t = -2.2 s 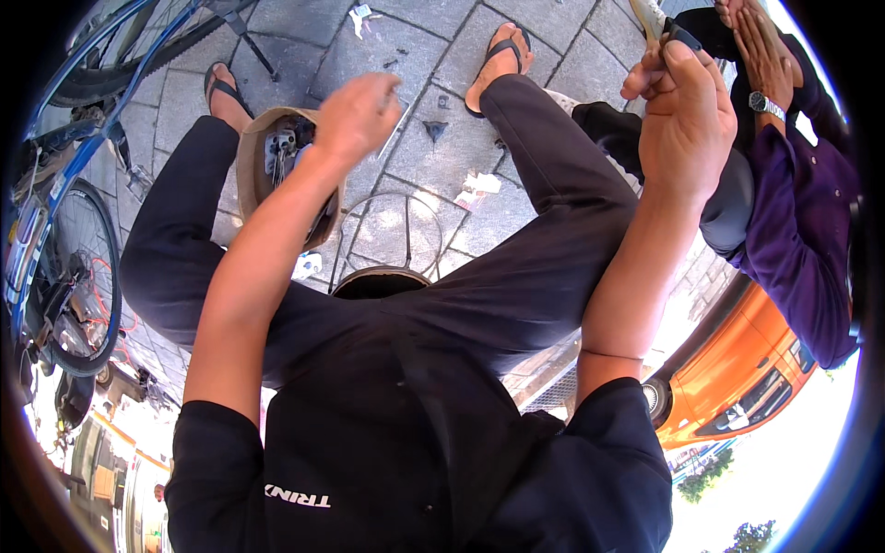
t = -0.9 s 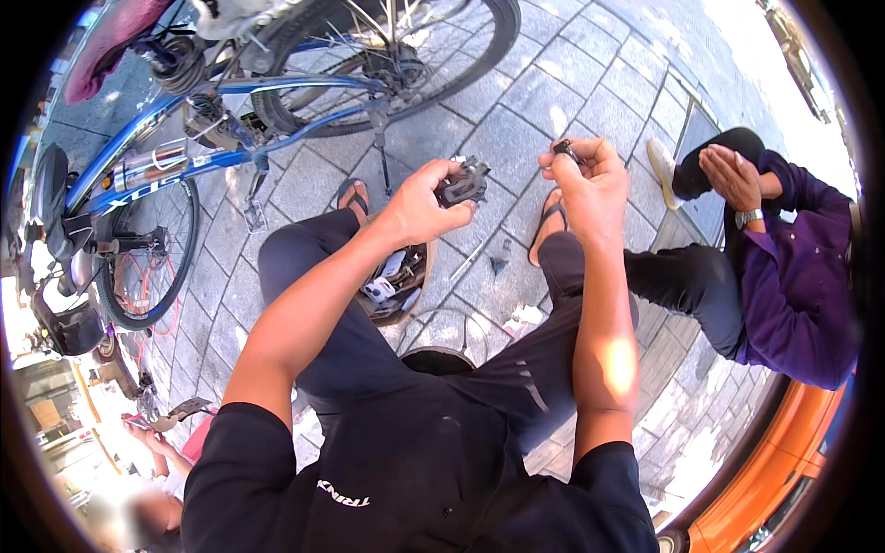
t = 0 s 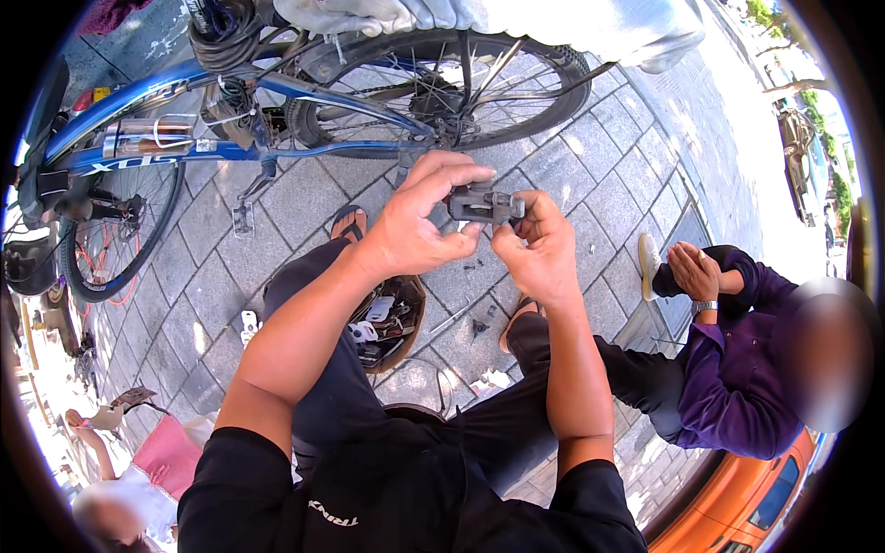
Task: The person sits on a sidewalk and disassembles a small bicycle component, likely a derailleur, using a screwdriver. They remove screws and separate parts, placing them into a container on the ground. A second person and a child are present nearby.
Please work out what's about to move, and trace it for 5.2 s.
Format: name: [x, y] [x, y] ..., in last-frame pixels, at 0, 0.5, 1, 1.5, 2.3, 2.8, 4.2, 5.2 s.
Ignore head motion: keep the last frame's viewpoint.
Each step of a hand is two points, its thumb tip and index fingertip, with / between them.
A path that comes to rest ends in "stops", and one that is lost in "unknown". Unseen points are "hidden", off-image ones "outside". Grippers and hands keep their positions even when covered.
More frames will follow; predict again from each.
dark grey brake caliper: [483, 206] [493, 219] [486, 204] [472, 162] [484, 170] [487, 169] [495, 178] [482, 177]
small black brake pads: [514, 221] [510, 215] [505, 208] [500, 201] [495, 196] [498, 192] [520, 196] [502, 188]
left hand: [471, 229]/[489, 176] [470, 231]/[496, 190] [477, 229]/[492, 176] [464, 183]/[470, 165] [468, 181]/[489, 181] [476, 181]/[493, 174] [494, 206]/[494, 169] [501, 210]/[486, 155]
right hand: [497, 229]/[508, 212] [507, 236]/[519, 209] [506, 227]/[516, 197] [508, 210]/[506, 189] [505, 204]/[505, 181] [507, 194]/[510, 180] [531, 198]/[529, 180] [513, 188]/[508, 183]

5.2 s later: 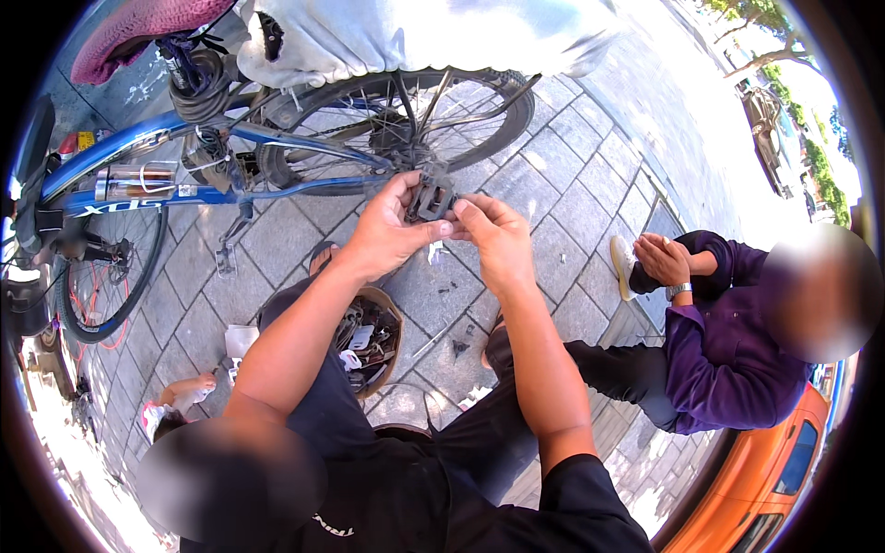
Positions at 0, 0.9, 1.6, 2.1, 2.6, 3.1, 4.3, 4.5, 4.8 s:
dark grey brake caliper: [431, 198] [435, 193] [438, 192] [439, 196] [438, 199] [438, 201] [457, 218] [465, 214] [463, 212]
left hand: [451, 225]/[435, 177] [447, 220]/[426, 169] [453, 219]/[429, 169] [457, 220]/[433, 173] [454, 220]/[436, 177] [451, 222]/[435, 180] [460, 239]/[458, 206] stops
right hand: [462, 204]/[458, 201] [469, 198]/[468, 198] [453, 213]/[466, 203] [456, 217]/[468, 209] [452, 217]/[467, 206] [447, 215]/[462, 209] [475, 221]/[475, 217] stops

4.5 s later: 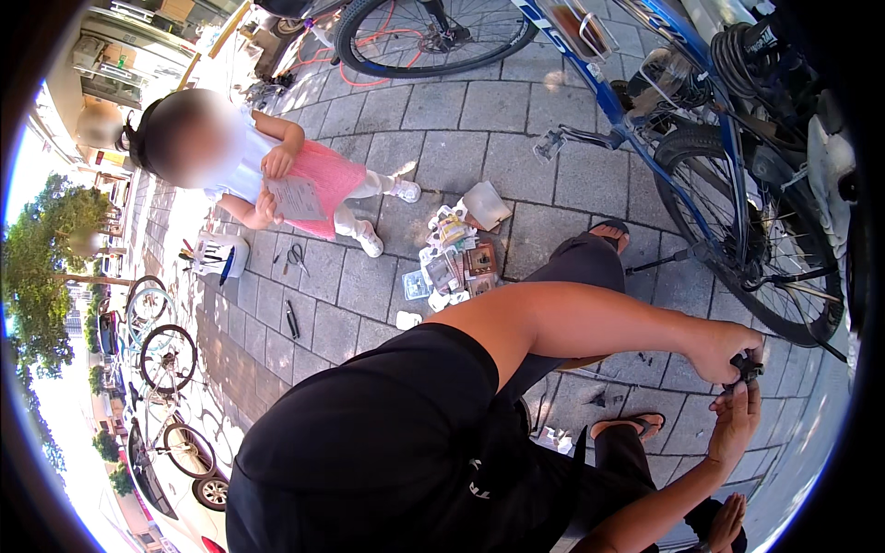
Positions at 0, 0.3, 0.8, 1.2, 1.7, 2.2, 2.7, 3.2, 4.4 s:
dark grey brake caliper: [745, 368] [746, 365] [739, 332] [745, 344] [744, 352] [742, 345] [748, 351] [749, 350] [752, 337]
left hand: [730, 380]/[749, 366] [731, 372]/[752, 362] [733, 341]/[751, 328] [739, 356]/[757, 340] [737, 367]/[754, 353] [748, 351]/[755, 341] [752, 356]/[766, 343] [750, 358]/[768, 339] [761, 328]/[765, 330]
right hand: [745, 384]/[743, 375] [745, 381]/[739, 374] [739, 352]/[733, 344] [741, 362]/[736, 353] [739, 368]/[734, 365] [744, 370]/[736, 359] [751, 372]/[745, 363] [753, 370]/[748, 359] [768, 374]/[757, 366]

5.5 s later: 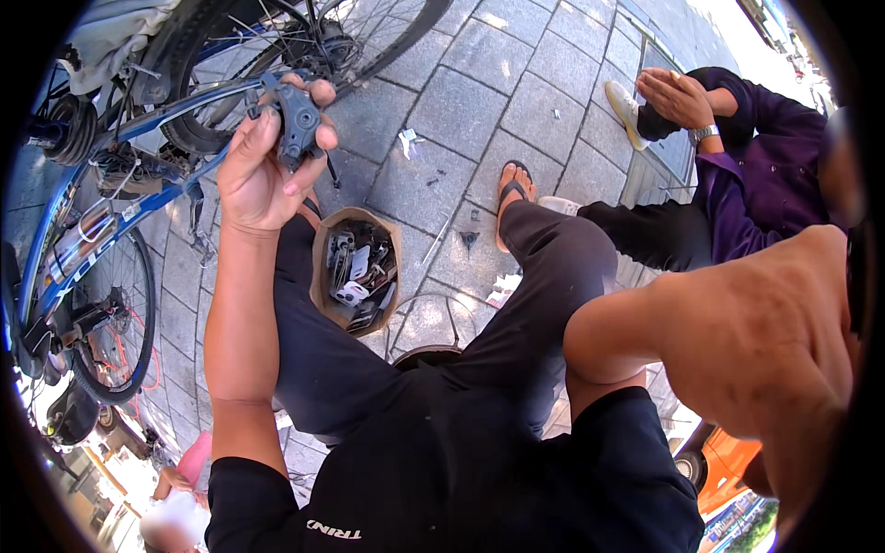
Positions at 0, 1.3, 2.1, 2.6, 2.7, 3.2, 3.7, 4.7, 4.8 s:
dark grey brake caliper: [292, 118] [312, 109] [321, 117] [313, 127] [315, 127] [367, 83] [381, 103] [338, 118] [328, 111]
thin metal retaining pin: hidden hidden hidden hidden hidden hidden hidden [421, 110] [377, 98]
left hand: [253, 118]/[296, 79] [297, 101]/[327, 77] [318, 115]/[322, 96] [303, 119]/[311, 102] [306, 120]/[313, 102] [352, 91]/[374, 63] [371, 115]/[393, 100] [353, 130]/[341, 101] [340, 123]/[331, 97]
right hand: [820, 398]/[804, 402] [605, 59]/[591, 82] [469, 207]/[473, 205] [472, 197]/[472, 194] [471, 200]/[471, 197] [502, 143]/[508, 144] [633, 385]/[629, 384] [446, 118]/[439, 101] [402, 105]/[397, 88]

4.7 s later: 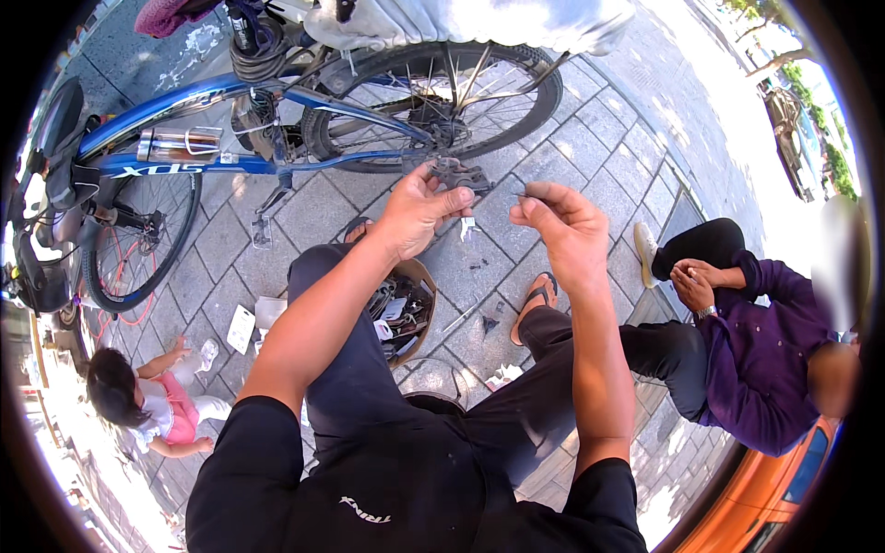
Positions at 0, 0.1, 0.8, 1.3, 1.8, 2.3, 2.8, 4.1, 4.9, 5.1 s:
dark grey brake caliper: [459, 178] [454, 171] [461, 161] [467, 164] [459, 175] [462, 180] [464, 178] [474, 171] [479, 173] [481, 167]
thin metal retaining pin: [519, 195] [493, 176] [491, 162] [507, 159] [501, 166] [502, 169] [504, 174] [497, 169] hidden hidden
left hand: [470, 190]/[461, 168] [463, 182]/[455, 162] [478, 180]/[460, 141] [475, 184]/[465, 140] [461, 186]/[466, 151] [461, 192]/[473, 157] [464, 191]/[473, 151] [487, 188]/[470, 153] [476, 195]/[475, 146] [473, 195]/[464, 130]
right hand: [533, 205]/[530, 193] [508, 187]/[506, 175] [495, 171]/[498, 162] [514, 166]/[514, 160] [513, 168]/[509, 161] [515, 171]/[510, 162] [519, 176]/[512, 164] [500, 178]/[504, 166] [499, 176]/[497, 178] [498, 176]/[505, 173]

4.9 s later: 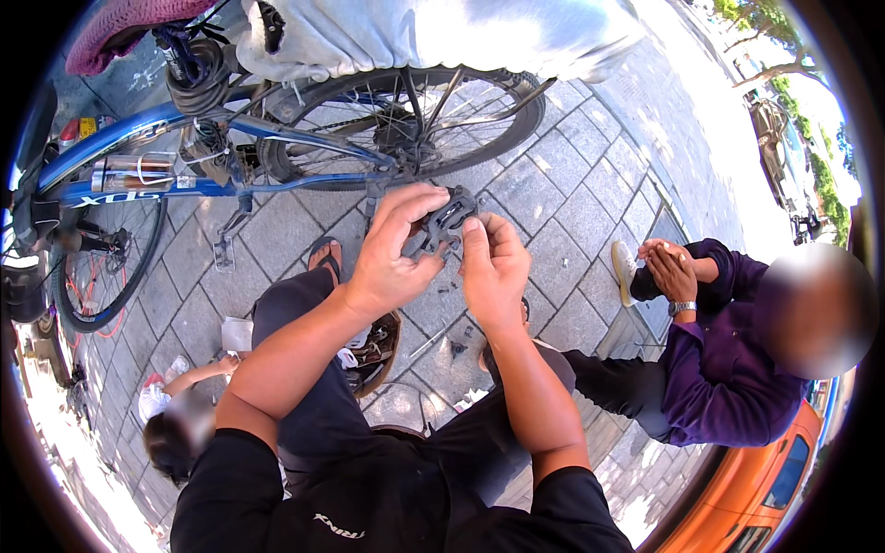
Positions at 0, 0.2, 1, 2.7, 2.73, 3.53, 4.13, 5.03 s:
dark grey brake caliper: [445, 221] [448, 217] [432, 217] [429, 223] [429, 223] [386, 205] [394, 218] [438, 227]
black triangular tool: [456, 347] [456, 347] [456, 347] [456, 347] [456, 347] [456, 347] [451, 354] [496, 250]
left hand: [441, 247]/[441, 195] [436, 253]/[429, 176] [424, 217]/[428, 184] [427, 224]/[437, 190] [427, 225]/[437, 191] [374, 208]/[394, 175] [388, 221]/[402, 186] [433, 214]/[445, 197]
right hand: [469, 224]/[466, 224] [468, 224]/[475, 220] [447, 221]/[457, 216] [451, 235]/[450, 222] [451, 235]/[450, 222] [508, 214]/[507, 210] [448, 356]/[465, 348] [490, 262]/[493, 249]

